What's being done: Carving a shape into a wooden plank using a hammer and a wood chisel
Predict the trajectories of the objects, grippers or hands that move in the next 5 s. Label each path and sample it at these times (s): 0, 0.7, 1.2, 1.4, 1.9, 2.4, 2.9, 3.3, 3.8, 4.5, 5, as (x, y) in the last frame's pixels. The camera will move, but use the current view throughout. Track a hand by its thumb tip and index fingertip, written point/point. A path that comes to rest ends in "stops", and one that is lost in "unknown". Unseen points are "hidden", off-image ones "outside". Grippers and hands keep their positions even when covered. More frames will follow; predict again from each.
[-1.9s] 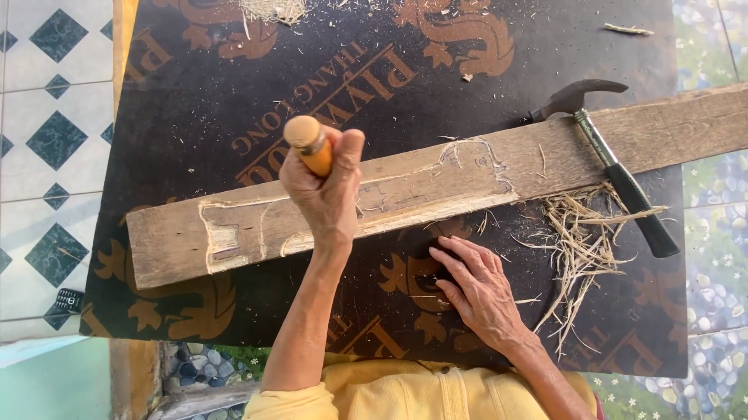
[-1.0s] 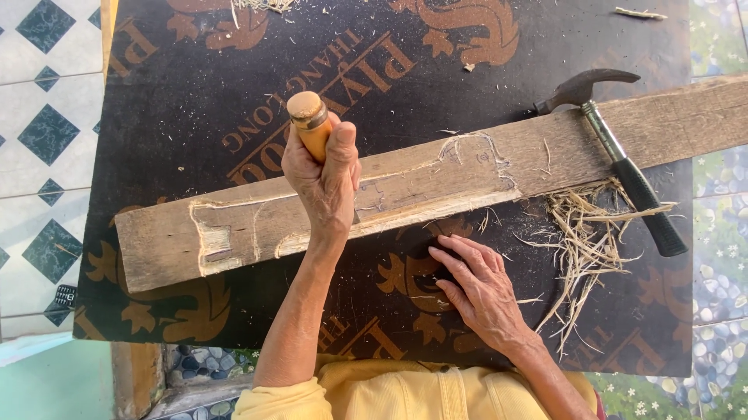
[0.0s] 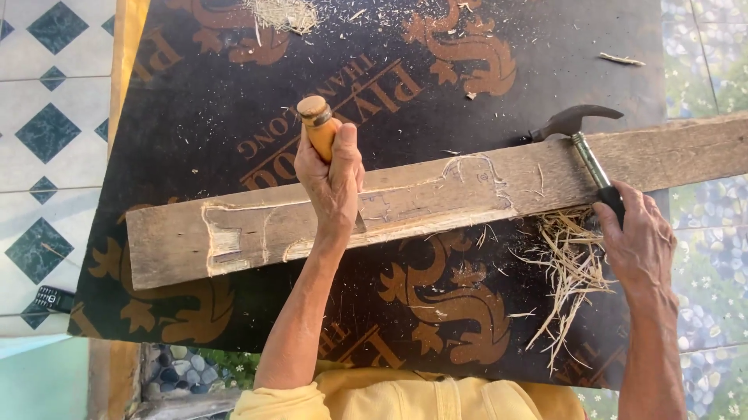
wood chisel with orange handle: (330, 152) (335, 151) (335, 152) (340, 156) (361, 183) (368, 274) (360, 290) (354, 292) stops
claw hammer with black grip: (604, 184) (598, 186) (547, 211) (524, 229) (580, 228) (599, 263) (606, 268) stops
left hand: (347, 131)/(346, 133) (357, 135)/(352, 135) (358, 136)/(352, 134) (364, 140)/(356, 136) (396, 177)/(375, 158) (414, 277)/(393, 267) (387, 295)/(387, 300) (378, 290)/(377, 288) (377, 292)/(379, 294) (381, 293)/(381, 291) (378, 296)/(379, 300)
right hand: (598, 204)/(614, 183) (593, 199)/(600, 170) (553, 231)/(549, 220) (529, 245)/(528, 228) (569, 240)/(574, 223) (553, 297)/(565, 260) (500, 314)/(500, 283) (500, 311)/(501, 281) (502, 308)/(502, 276) stops

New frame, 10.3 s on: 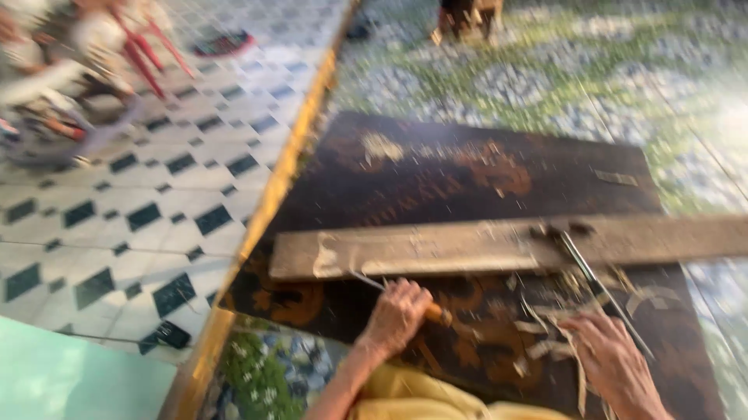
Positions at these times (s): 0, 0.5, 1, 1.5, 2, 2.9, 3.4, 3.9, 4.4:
left hand: (423, 300)/(422, 304) (418, 321)/(423, 306) (422, 316)/(427, 302) (423, 318)/(425, 304) (428, 306)/(422, 300) (424, 304)/(428, 294) (417, 316)/(420, 306) (418, 318)/(420, 306) (421, 304)/(422, 299)
right hand: (578, 341)/(560, 324) (551, 349)/(537, 335) (451, 301)/(445, 276) (447, 266)/(447, 251) (438, 248)/(433, 229) (409, 278)/(399, 278) (589, 298)/(597, 271) (592, 295)/(609, 268) (595, 298)/(591, 271)

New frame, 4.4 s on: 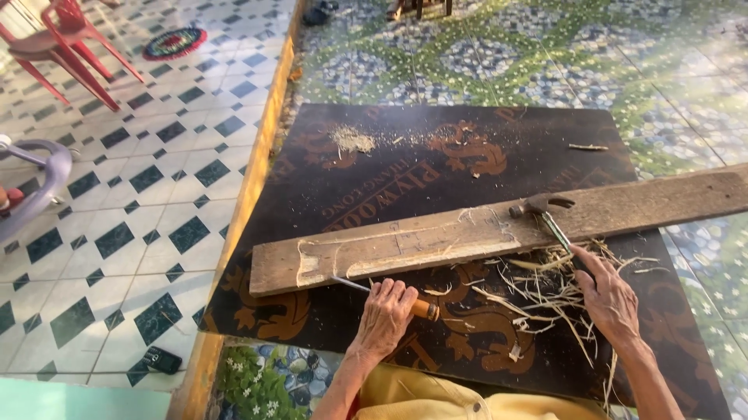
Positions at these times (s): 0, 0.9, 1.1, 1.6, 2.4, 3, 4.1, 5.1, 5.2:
claw hammer with black grip: (572, 251) (572, 251) (574, 251) (576, 252) (577, 254) (573, 252) (564, 299) (557, 274) (557, 274)
right hand: (580, 272)/(573, 246) (580, 270)/(585, 248) (578, 269)/(585, 253) (579, 263)/(579, 254) (574, 267)/(573, 273) (563, 261)/(566, 257) (562, 307)/(566, 314) (466, 257)/(464, 248) (453, 252)/(450, 245)

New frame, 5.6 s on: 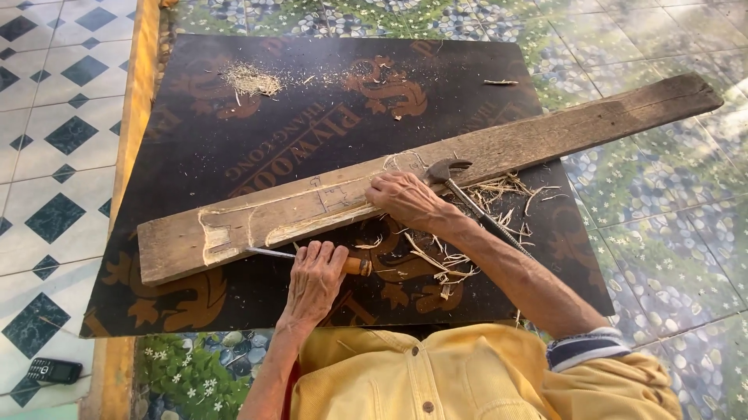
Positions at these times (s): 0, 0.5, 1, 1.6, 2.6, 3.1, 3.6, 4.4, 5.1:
wood chisel with orange handle: (316, 259) (315, 260) (315, 259) (314, 260) (266, 253) (257, 171) (257, 176) (254, 172) (247, 154)
left hand: (341, 272)/(341, 257) (340, 275)/(342, 258) (342, 269)/(339, 260) (338, 273)/(338, 260) (290, 242)/(281, 245) (273, 161)/(274, 154) (277, 169)/(276, 165) (271, 165)/(272, 172) (255, 143)/(256, 156)
right hand: (379, 199)/(380, 202) (381, 190)/(382, 192) (442, 253)/(441, 250) (471, 226)/(477, 206) (474, 216)/(478, 209) (474, 215)/(477, 210) (474, 222)/(479, 213) stops

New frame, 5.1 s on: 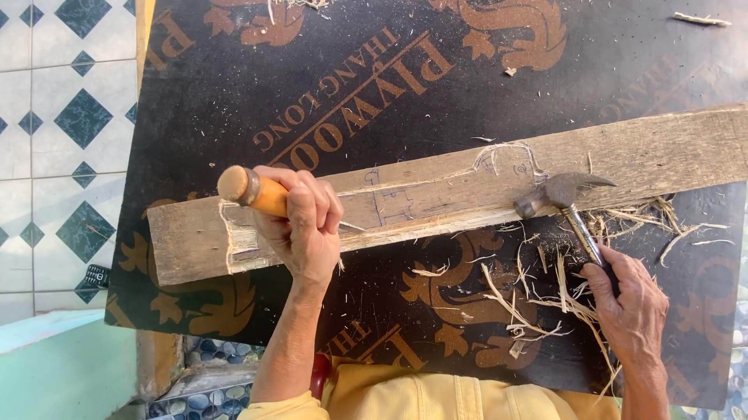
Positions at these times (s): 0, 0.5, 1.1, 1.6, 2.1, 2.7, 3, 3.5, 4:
wood chisel with orange handle: (286, 202) (321, 166) (303, 145) (365, 258) (313, 139) (320, 167) (341, 169) (325, 172) (306, 171)
left hand: (301, 189)/(302, 196) (347, 158)/(349, 164) (302, 109)/(305, 128) (392, 269)/(394, 256) (318, 108)/(324, 129) (348, 154)/(337, 141) (366, 152)/(364, 141) (360, 161)/(358, 144) (330, 156)/(326, 149)
right hand: (588, 268)/(600, 247) (590, 269)/(601, 249) (589, 268)/(601, 247) (590, 269)/(599, 248) (588, 267)/(600, 246) (500, 252)/(498, 244) (380, 236)/(362, 232) (366, 232)/(367, 232) (373, 233)/(369, 224)

